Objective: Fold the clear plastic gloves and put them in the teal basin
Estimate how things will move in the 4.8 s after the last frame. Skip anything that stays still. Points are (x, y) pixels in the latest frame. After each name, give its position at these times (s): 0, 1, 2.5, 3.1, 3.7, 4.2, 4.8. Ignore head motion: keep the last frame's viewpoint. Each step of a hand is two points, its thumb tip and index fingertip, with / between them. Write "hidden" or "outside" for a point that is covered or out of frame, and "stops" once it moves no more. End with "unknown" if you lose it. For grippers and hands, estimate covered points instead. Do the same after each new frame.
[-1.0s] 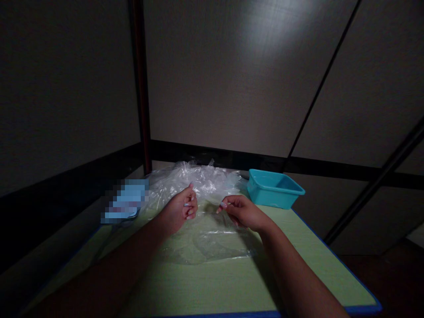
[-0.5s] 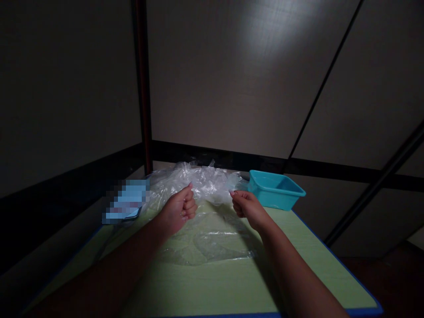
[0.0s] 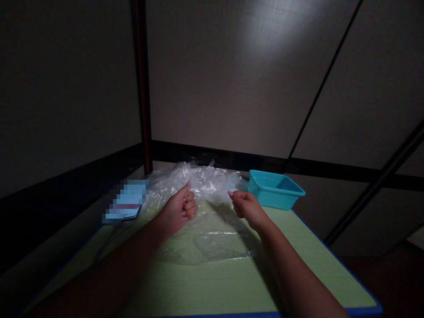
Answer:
left hand: (190, 185)/(183, 201) (193, 184)/(185, 200) (185, 196)/(181, 204) (195, 219)/(190, 211) (186, 207)/(187, 210) (203, 211)/(203, 201) (210, 226)/(206, 210)
right hand: (229, 192)/(239, 204) (222, 205)/(231, 214) (226, 208)/(231, 214) (225, 209)/(231, 213) (225, 210)/(230, 214) (225, 210)/(230, 213) (229, 201)/(233, 207)

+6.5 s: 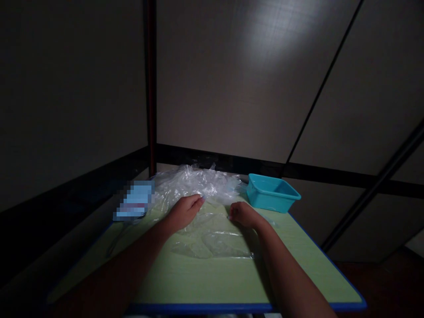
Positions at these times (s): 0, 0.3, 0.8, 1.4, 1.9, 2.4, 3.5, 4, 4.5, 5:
clear plastic glove: (212, 236) (212, 236) (213, 239) (214, 239) (214, 240) (213, 238) (219, 236) (218, 237) (228, 249) (235, 243)
left hand: (204, 200)/(199, 210) (205, 202)/(199, 213) (208, 228)/(204, 219) (205, 236)/(202, 220) (205, 238)/(201, 220) (207, 216)/(201, 215) (221, 245)/(225, 224) (209, 242)/(227, 225) (215, 250)/(230, 243) (219, 230)/(218, 245)

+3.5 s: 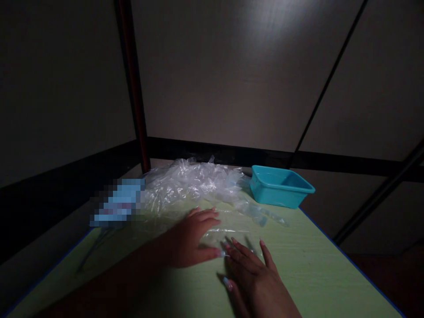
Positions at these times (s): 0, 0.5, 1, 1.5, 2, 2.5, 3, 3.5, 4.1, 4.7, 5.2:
clear plastic glove: (215, 240) (215, 241) (226, 259) (235, 249) (233, 248) (231, 251) (232, 255) (231, 254) (230, 252) (234, 254) (232, 251)
left hand: (217, 252)/(223, 225) (204, 247)/(226, 226) (209, 260)/(228, 251) (214, 235)/(213, 252) (214, 228)/(216, 217) (211, 219)/(213, 215) (222, 283)/(238, 250) (218, 289)/(235, 255) (218, 300)/(238, 269) (220, 268)/(230, 252) (205, 278)/(207, 255)
right hand: (234, 282)/(217, 259) (237, 284)/(222, 260) (274, 300)/(263, 284) (281, 271)/(272, 264) (273, 250)/(268, 244) (272, 251)/(269, 247) (274, 250)/(268, 247) (272, 250)/(269, 246) (233, 279)/(234, 241) (257, 268)/(259, 238) (250, 270)/(249, 239)

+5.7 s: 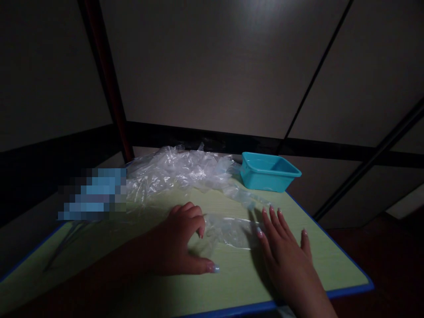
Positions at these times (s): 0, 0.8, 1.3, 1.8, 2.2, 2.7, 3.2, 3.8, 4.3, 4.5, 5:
left hand: (207, 274)/(203, 238) (193, 236)/(187, 233) (186, 232)/(187, 226) (192, 209)/(200, 205) (201, 227)/(200, 217) (202, 227)/(195, 224) (201, 222)/(194, 226) (214, 249)/(220, 214) (229, 301)/(229, 230) (225, 291)/(222, 227) (219, 256)/(226, 219)
right hand: (260, 235)/(261, 213) (245, 239)/(244, 215) (244, 240)/(244, 216) (244, 240)/(244, 217) (242, 243)/(242, 215) (219, 268)/(214, 232) (218, 270)/(214, 232) (219, 264)/(228, 220) (216, 267)/(221, 225) (217, 266)/(221, 224) (220, 258)/(221, 223)

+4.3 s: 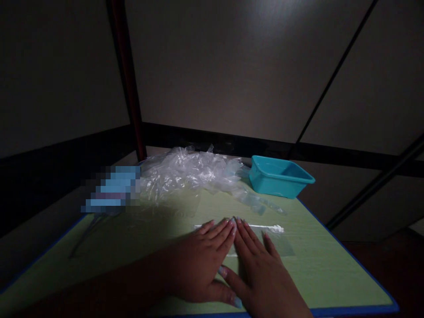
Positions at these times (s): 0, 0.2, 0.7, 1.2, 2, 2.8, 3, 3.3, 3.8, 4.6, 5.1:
clear plastic glove: (235, 240) (234, 240) (235, 239) (241, 240) (233, 234) (251, 243) (236, 238) (238, 233) (233, 237) (226, 227) (225, 229)
left hand: (239, 303)/(239, 233) (236, 293)/(232, 229) (229, 257)/(236, 222) (225, 255)/(234, 223) (220, 248)/(226, 218) (249, 258)/(240, 218) (291, 253)/(269, 220) (264, 244)/(244, 217) (213, 250)/(203, 216) (213, 201)/(220, 188) (217, 227)/(216, 225)
right hand: (225, 269)/(230, 227) (226, 267)/(230, 227) (229, 260)/(231, 225) (270, 243)/(268, 220) (222, 244)/(220, 219) (262, 237)/(258, 214) (258, 244)/(255, 216) (260, 234)/(256, 212) (261, 233)/(256, 213) (251, 177)/(247, 174) (243, 193)/(245, 202)

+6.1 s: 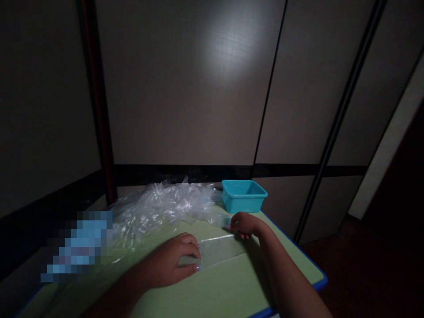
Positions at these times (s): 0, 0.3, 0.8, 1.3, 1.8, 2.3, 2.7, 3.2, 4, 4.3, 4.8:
clear plastic glove: (208, 253) (209, 253) (208, 251) (205, 248) (200, 250) (200, 251) (199, 253) (198, 254) (200, 253) stops
left hand: (197, 269)/(202, 262) (198, 268)/(203, 261) (197, 269)/(203, 261) (197, 270)/(204, 257) (196, 259)/(203, 248) (194, 254)/(200, 240) (189, 244)/(194, 230) (195, 258)/(201, 251) (199, 267)/(209, 252) (198, 270)/(209, 254) (198, 276)/(210, 255)
right hand: (229, 230)/(232, 234) (233, 241)/(236, 237) (235, 236)/(238, 235) (229, 222)/(232, 226) (224, 217)/(227, 222) (223, 216)/(226, 220) (222, 216)/(226, 221) (222, 218)/(226, 224) (221, 220)/(224, 224) (221, 220)/(225, 225) (223, 217)/(226, 222)

